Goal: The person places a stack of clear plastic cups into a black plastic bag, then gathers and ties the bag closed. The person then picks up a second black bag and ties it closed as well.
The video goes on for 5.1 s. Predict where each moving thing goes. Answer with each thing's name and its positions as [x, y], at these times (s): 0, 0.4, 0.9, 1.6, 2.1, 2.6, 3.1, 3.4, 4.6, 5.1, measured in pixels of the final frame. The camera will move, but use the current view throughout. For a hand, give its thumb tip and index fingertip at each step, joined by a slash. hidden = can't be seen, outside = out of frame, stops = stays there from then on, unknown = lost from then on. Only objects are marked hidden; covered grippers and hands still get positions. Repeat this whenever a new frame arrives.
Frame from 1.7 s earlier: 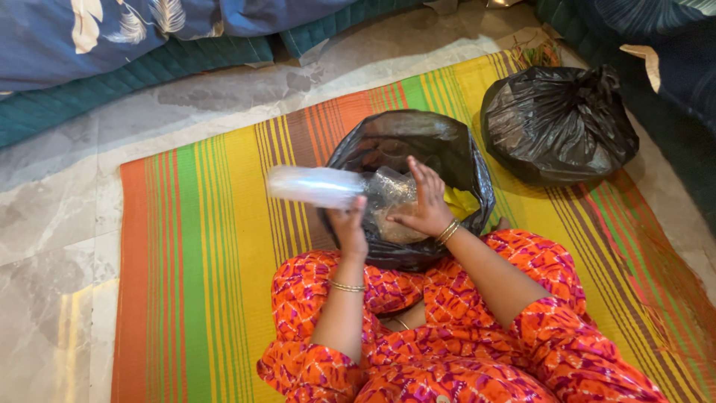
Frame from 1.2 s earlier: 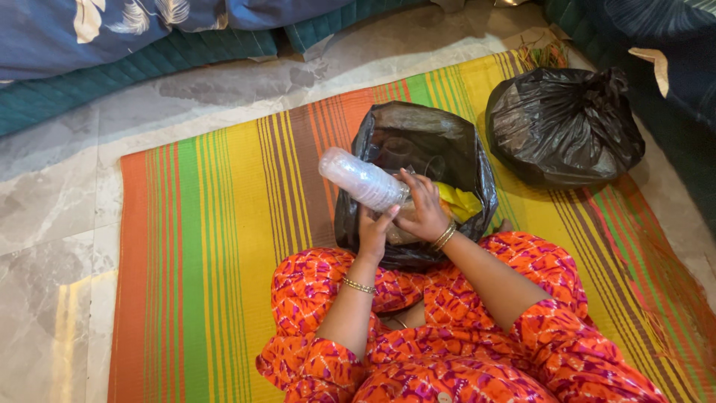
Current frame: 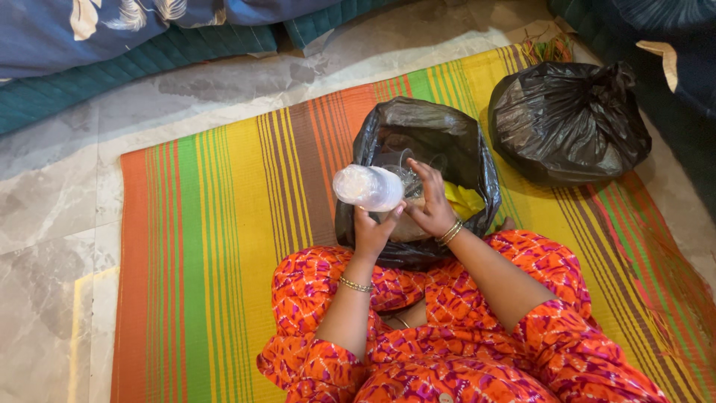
stack of clear plastic cups: [369, 188] [369, 189] [360, 243] [285, 209] [284, 151] [289, 137] [280, 153] [379, 205] [380, 186] [333, 178]
left hand: [401, 207]/[384, 186] [402, 211]/[377, 182] [408, 214]/[391, 187] [264, 208]/[252, 204] [316, 186]/[282, 162] [290, 151]/[271, 122] [301, 162]/[256, 153] [391, 217]/[382, 194] [413, 210]/[395, 186] [377, 193]/[343, 176]
right hand: [403, 204]/[413, 162] [398, 215]/[403, 169] [398, 214]/[409, 166] [400, 206]/[401, 178] [401, 202]/[398, 181] [410, 182]/[409, 168] [406, 176]/[404, 170] [416, 175]/[396, 178] [421, 199]/[412, 171] [455, 173]/[443, 146]

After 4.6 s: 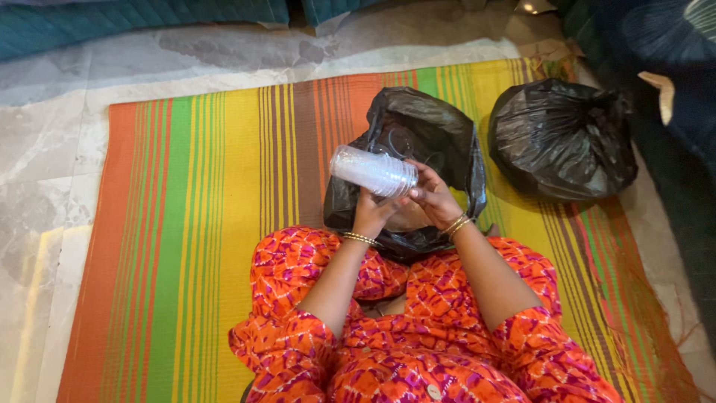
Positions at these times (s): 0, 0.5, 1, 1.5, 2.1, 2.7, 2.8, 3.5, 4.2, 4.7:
stack of clear plastic cups: [374, 171] [328, 157] [378, 171] [375, 165] [381, 156] [365, 167] [340, 159] [363, 171] [330, 169] [326, 169]
left hand: [402, 200]/[388, 174] [370, 178]/[337, 157] [405, 203]/[388, 175] [403, 200]/[386, 171] [397, 195]/[377, 168] [392, 189]/[376, 165] [380, 185]/[366, 161] [395, 189]/[379, 168] [373, 177]/[346, 159] [369, 176]/[340, 159]
right hand: [412, 191]/[407, 163] [450, 169]/[441, 142] [421, 188]/[413, 155] [412, 198]/[405, 163] [405, 199]/[405, 168] [398, 203]/[402, 169] stops

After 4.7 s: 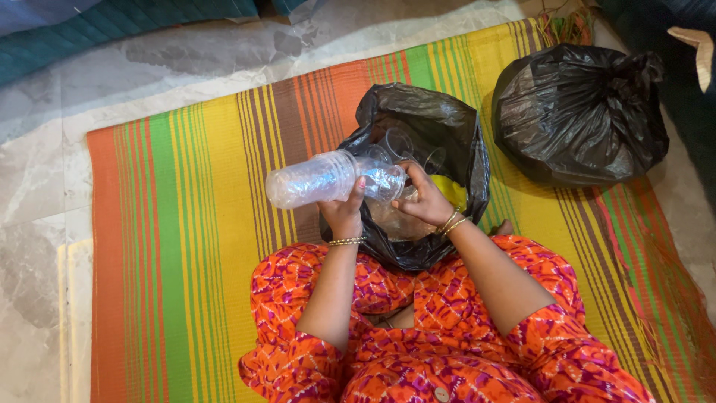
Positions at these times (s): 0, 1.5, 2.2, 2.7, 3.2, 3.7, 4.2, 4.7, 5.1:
stack of clear plastic cups: [314, 180] [261, 181] [366, 176] [434, 139] [473, 122] [390, 192] [404, 163] [382, 169] [356, 161]
black plastic bag: [409, 177] [409, 177] [409, 177] [409, 177] [398, 178] [385, 196] [399, 181] stops
left hand: [362, 181]/[329, 164] [317, 182]/[282, 160] [407, 205]/[374, 165] [407, 202]/[360, 164] [367, 204]/[340, 179] [304, 237]/[282, 215] [406, 196]/[370, 159] [392, 199]/[383, 182] [369, 191]/[366, 175]
right hand: [395, 203]/[395, 168] [434, 182]/[440, 126] [441, 167]/[436, 140] [435, 172]/[431, 141] [478, 147]/[462, 123] [411, 204]/[385, 198] [432, 177]/[398, 171] [398, 208]/[393, 172] [400, 222]/[398, 177]

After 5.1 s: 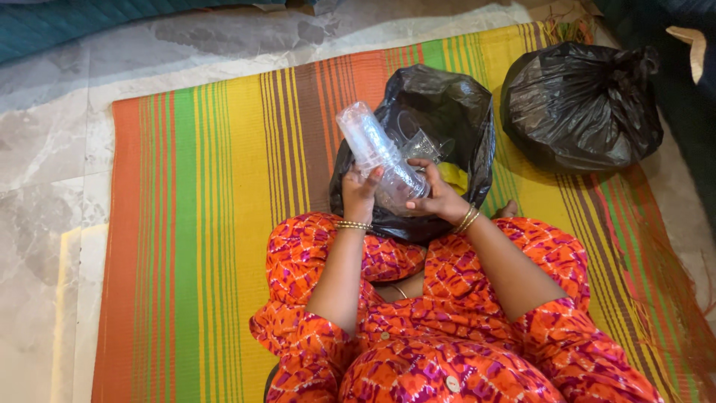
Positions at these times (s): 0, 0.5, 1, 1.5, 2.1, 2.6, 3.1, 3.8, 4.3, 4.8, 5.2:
stack of clear plastic cups: [371, 143] [400, 158] [351, 146] [399, 155] [318, 149] [380, 151] [398, 161] [375, 170] [365, 168] [359, 162] [383, 169]
left hand: [383, 171]/[380, 158] [416, 192]/[391, 167] [380, 168]/[345, 152] [417, 183]/[390, 156] [355, 162]/[319, 156] [403, 182]/[376, 158] [408, 189]/[391, 162] [407, 184]/[393, 168] [397, 181]/[367, 157] [395, 178]/[358, 151] [404, 185]/[384, 154]
right hand: [411, 206]/[411, 164] [411, 208]/[421, 152] [419, 207]/[426, 149] [416, 195]/[425, 152] [442, 162]/[476, 130] [416, 181]/[423, 153] [411, 182]/[416, 160] [407, 189]/[412, 180] [401, 188]/[407, 183] [438, 158]/[455, 142] [416, 176]/[417, 174]

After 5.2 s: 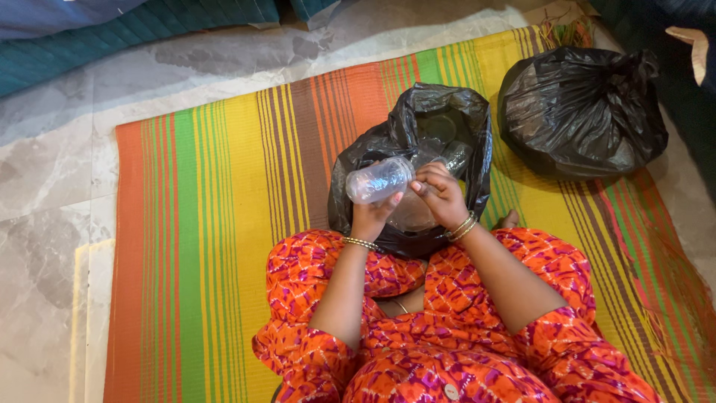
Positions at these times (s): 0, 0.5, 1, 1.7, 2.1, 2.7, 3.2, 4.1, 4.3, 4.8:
stack of clear plastic cups: [379, 180] [363, 178] [313, 182] [364, 183] [340, 181] [341, 175] [373, 172] stops
black plastic bag: [414, 170] [414, 170] [414, 170] [414, 170] [414, 170] [401, 179] [400, 178] [406, 176] stops
left hand: [400, 195]/[380, 164] [375, 189]/[364, 168] [335, 187]/[317, 175] [374, 193]/[359, 177] [349, 189]/[329, 172] [345, 194]/[319, 159] [331, 187]/[315, 168] [465, 325]/[455, 280] [472, 372]/[466, 327] outside/[460, 355]
right hand: [412, 186]/[413, 183] [406, 187]/[411, 185] [420, 173]/[442, 151] [397, 200]/[400, 195] [402, 195]/[407, 191] [425, 172]/[429, 169] [398, 197]/[400, 193] [533, 136]/[545, 127] [542, 138]/[552, 131] [507, 141]/[512, 139]

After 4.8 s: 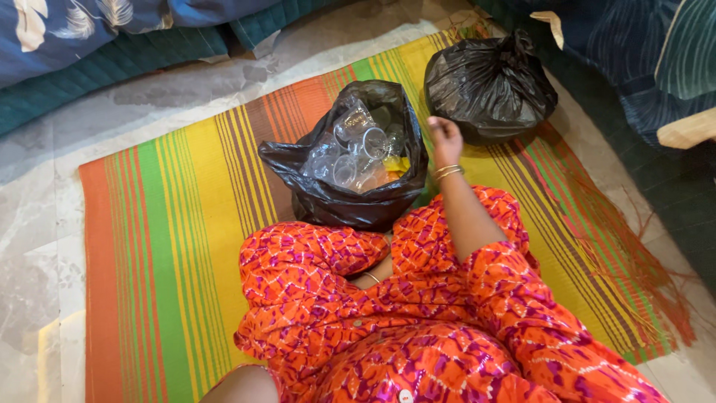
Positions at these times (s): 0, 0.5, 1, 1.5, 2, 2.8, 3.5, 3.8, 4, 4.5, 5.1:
black plastic bag: [352, 159] [363, 154] [375, 160] [371, 174] [357, 182] [340, 183] [347, 170] [356, 179] [359, 176] [369, 172] [374, 175]
left hand: [406, 288]/[393, 240] [356, 199]/[336, 154] [315, 179]/[305, 172] [297, 206]/[277, 191] [268, 173]/[250, 178] [246, 202]/[243, 192] [348, 168]/[343, 155] [373, 169]/[369, 154] [361, 158]/[351, 148] [387, 212]/[348, 158] [386, 203]/[375, 174]
right hand: [431, 121]/[436, 120] [452, 109]/[451, 105] [433, 125]/[440, 110] [486, 96]/[479, 94] [419, 156]/[415, 133] [401, 199]/[390, 139] [378, 173]/[375, 159] [374, 188]/[369, 174] [382, 171]/[374, 151] [374, 179]/[365, 158] [370, 203]/[362, 191]

